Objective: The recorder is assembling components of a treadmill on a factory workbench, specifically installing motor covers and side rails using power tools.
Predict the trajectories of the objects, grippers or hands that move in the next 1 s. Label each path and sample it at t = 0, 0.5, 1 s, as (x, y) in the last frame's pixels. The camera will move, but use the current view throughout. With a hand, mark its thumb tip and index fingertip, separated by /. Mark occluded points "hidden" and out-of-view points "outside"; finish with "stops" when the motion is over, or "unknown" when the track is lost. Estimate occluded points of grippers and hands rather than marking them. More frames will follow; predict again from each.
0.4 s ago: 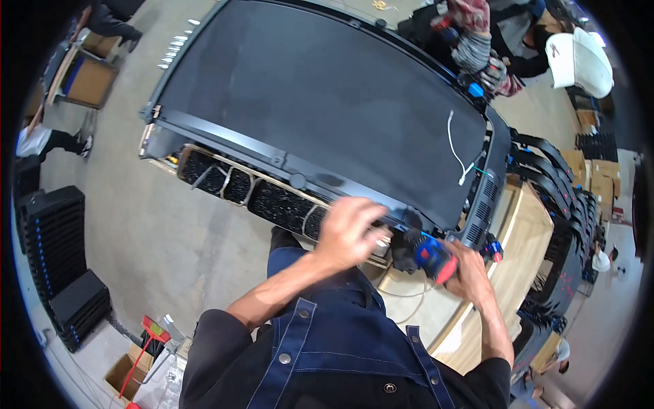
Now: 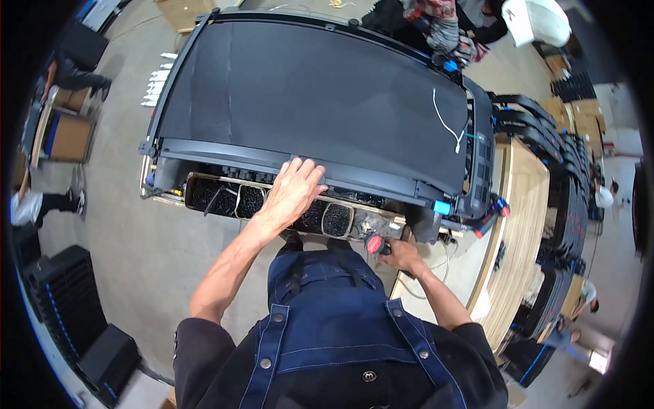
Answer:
blue and red cordless drill: (380, 245) (378, 232) hidden
left hand: (320, 186)/(321, 175) (300, 194)/(298, 172) (284, 179)/(297, 164)
right hand: (378, 259)/(388, 242) (361, 247)/(377, 238) (364, 164)/(353, 156)

